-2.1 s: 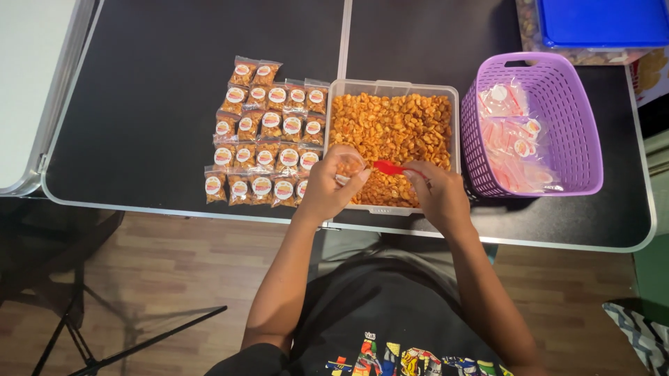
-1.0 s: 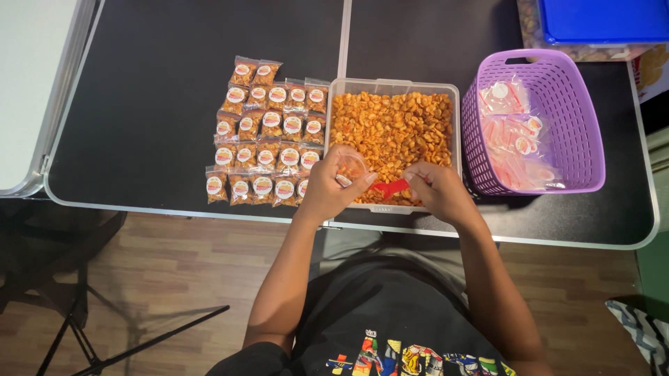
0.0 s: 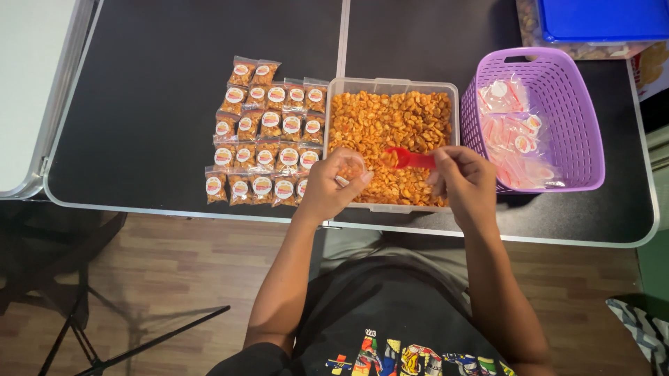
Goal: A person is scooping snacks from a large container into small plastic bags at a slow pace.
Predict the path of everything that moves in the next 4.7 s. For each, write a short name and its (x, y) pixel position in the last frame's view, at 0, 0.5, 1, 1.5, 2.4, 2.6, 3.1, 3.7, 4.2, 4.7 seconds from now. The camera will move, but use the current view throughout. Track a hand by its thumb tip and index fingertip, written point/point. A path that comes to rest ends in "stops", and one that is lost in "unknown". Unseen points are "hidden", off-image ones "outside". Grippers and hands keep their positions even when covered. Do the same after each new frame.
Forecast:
red plastic measuring spoon: (411, 159) (393, 158) (384, 162) (376, 167) (381, 169) (378, 175) stops
small labeled zip bag: (349, 172) (353, 173) (353, 174) (353, 175) (358, 177) (359, 180) stops
left hand: (370, 175)/(362, 166) (370, 176)/(362, 169) (372, 177)/(364, 171) (375, 179)/(365, 168) (381, 189)/(369, 162) (384, 193)/(370, 169) (382, 193)/(368, 173) (382, 191)/(373, 176) stops
right hand: (440, 153)/(432, 153) (420, 155)/(414, 154) (404, 163)/(399, 163) (397, 175)/(385, 174) (407, 173)/(392, 176) (403, 177)/(389, 179) (405, 182)/(391, 184) (406, 181)/(389, 182) (400, 181)/(385, 182) (395, 182)/(383, 183)

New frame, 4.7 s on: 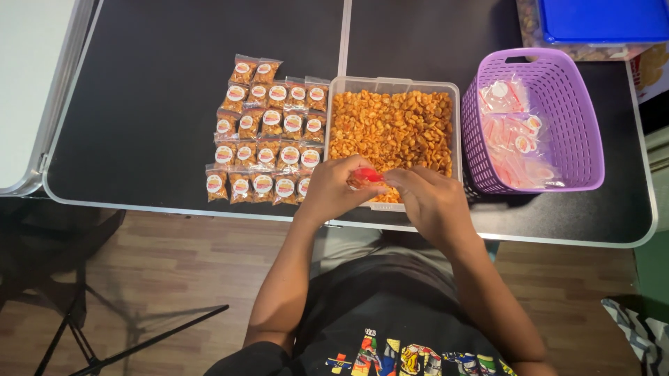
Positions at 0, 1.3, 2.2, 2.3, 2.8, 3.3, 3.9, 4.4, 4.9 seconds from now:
red plastic measuring spoon: (376, 176) (407, 173) (399, 184) (400, 184) (393, 183) (395, 183) (412, 157) (396, 163) (376, 173)
left hand: (382, 191)/(373, 176) (377, 183)/(358, 160) (378, 182)/(368, 170) stops
right hand: (397, 180)/(385, 181) (419, 166)/(413, 165) (413, 174)/(407, 172) (414, 175)/(408, 172) (406, 172)/(399, 171) (408, 171)/(402, 175) (440, 146)/(435, 147) (421, 159)/(416, 157) (404, 184)/(385, 184)

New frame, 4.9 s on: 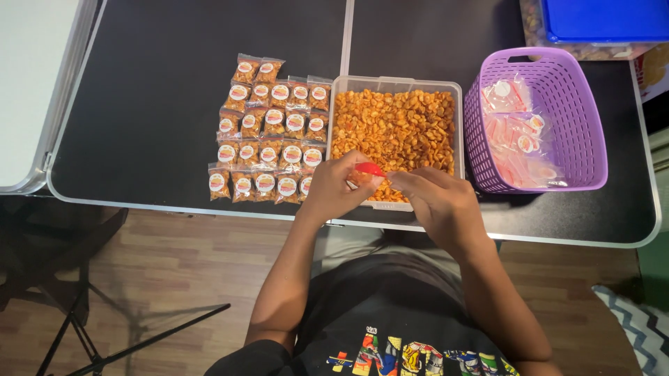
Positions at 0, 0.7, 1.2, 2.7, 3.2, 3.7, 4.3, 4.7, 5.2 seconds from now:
red plastic measuring spoon: (377, 171) (398, 175) (398, 183) (385, 168) (374, 167) (415, 156) (432, 180) (420, 185) (422, 189)
small labeled zip bag: (360, 179) (360, 175) (358, 174) (359, 176) (357, 177) (356, 171) (359, 180) (368, 182) (380, 185)
left hand: (382, 184)/(371, 173) (384, 180)/(372, 165) (384, 181)/(368, 168) (379, 186)/(368, 172) (377, 183)/(376, 164) (371, 175)/(374, 160) (384, 187)/(383, 177) (389, 187)/(387, 178) (393, 184)/(396, 171)
right hand: (406, 183)/(387, 183) (411, 171)/(403, 168) (409, 177)/(403, 173) (406, 172)/(396, 167) (401, 177)/(383, 176) (441, 161)/(437, 159) (448, 177)/(449, 176) (401, 188)/(404, 175) (391, 184)/(392, 173)

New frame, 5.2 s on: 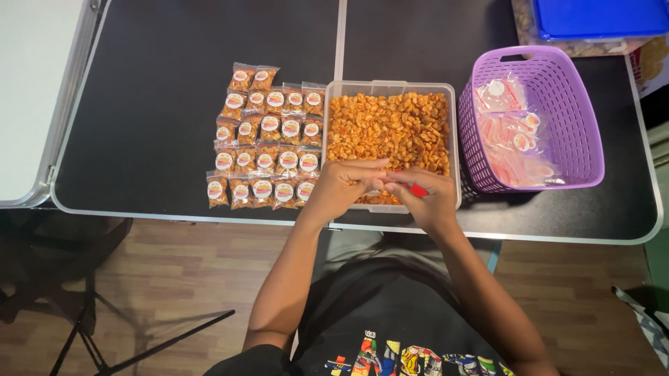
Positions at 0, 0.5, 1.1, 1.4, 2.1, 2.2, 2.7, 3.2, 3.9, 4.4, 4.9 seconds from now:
small labeled zip bag: (374, 187) (378, 189) (376, 191) (376, 191) (374, 192) (374, 191) (380, 185) (379, 186) (377, 177) (291, 106) (279, 66)
left hand: (387, 186)/(390, 173) (380, 189)/(382, 168) (379, 186)/(382, 180) (378, 186)/(381, 181) (378, 179)/(381, 176) (378, 178)/(381, 176) (391, 201)/(387, 167) (388, 201)/(389, 172) (387, 182)/(378, 158) (302, 110)/(284, 95) (283, 77)/(277, 72)
right hand: (386, 186)/(386, 175) (391, 179)/(392, 177) (383, 190)/(383, 184) (384, 188)/(383, 185) (388, 187)/(388, 181) (387, 186)/(387, 181) (396, 181)/(398, 178) (391, 182)/(391, 180) (397, 175)/(395, 170) (394, 182)/(392, 171) (396, 183)/(393, 171)

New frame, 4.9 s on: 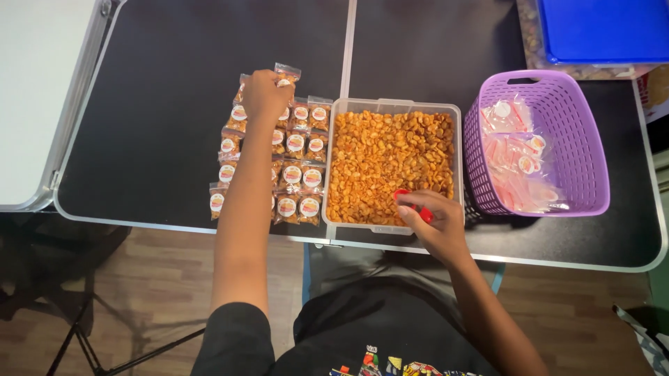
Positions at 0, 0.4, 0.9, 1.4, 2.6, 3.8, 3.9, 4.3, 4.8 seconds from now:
red plastic measuring spoon: (416, 207) (426, 210) (424, 211) (428, 214) (424, 232) stops
small labeled zip bag: (285, 80) (292, 92) (291, 90) hidden (289, 94) stops
small labeled zip bag: hidden hidden hidden hidden hidden (540, 148) (545, 143) (565, 133) (486, 146)
left hand: (288, 92)/(283, 87) (287, 93)/(279, 89) (284, 92)/(281, 94) (317, 80)/(310, 75) (384, 180)/(378, 168) stops
right hand: (399, 208)/(397, 196) (399, 209)/(396, 198) (396, 210)/(393, 200) (397, 210)/(397, 203) (499, 167)/(504, 161) (556, 156)/(543, 143) (578, 142)/(571, 152) (603, 134)/(598, 146) (494, 165)/(505, 138)

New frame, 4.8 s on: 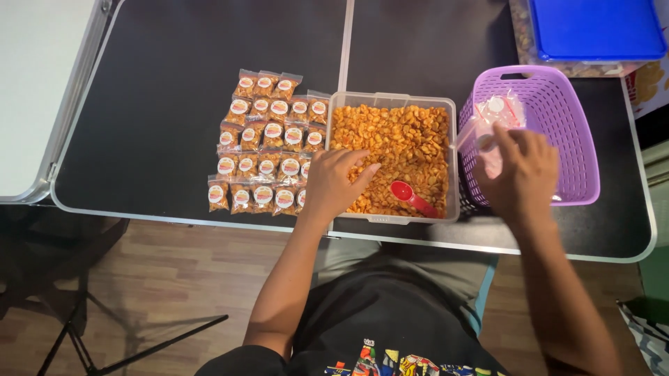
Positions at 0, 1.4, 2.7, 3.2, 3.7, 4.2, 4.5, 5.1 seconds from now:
small labeled zip bag: (477, 138) (380, 182) (372, 182) (370, 180) (369, 179) (367, 184) (370, 185) (369, 189)
left hand: (377, 168)/(369, 154) (382, 178)/(367, 180) (386, 197)/(385, 167) (384, 192)/(388, 161) (382, 190)/(387, 161) (384, 199)/(385, 168) (376, 201)/(386, 170) (385, 216)/(388, 172)
right hand: (484, 156)/(494, 129) (382, 195)/(388, 172) (389, 196)/(385, 193) (382, 198)/(373, 183) (385, 200)/(373, 184) (387, 195)/(377, 187) (390, 196)/(382, 198) (390, 199)/(386, 203)

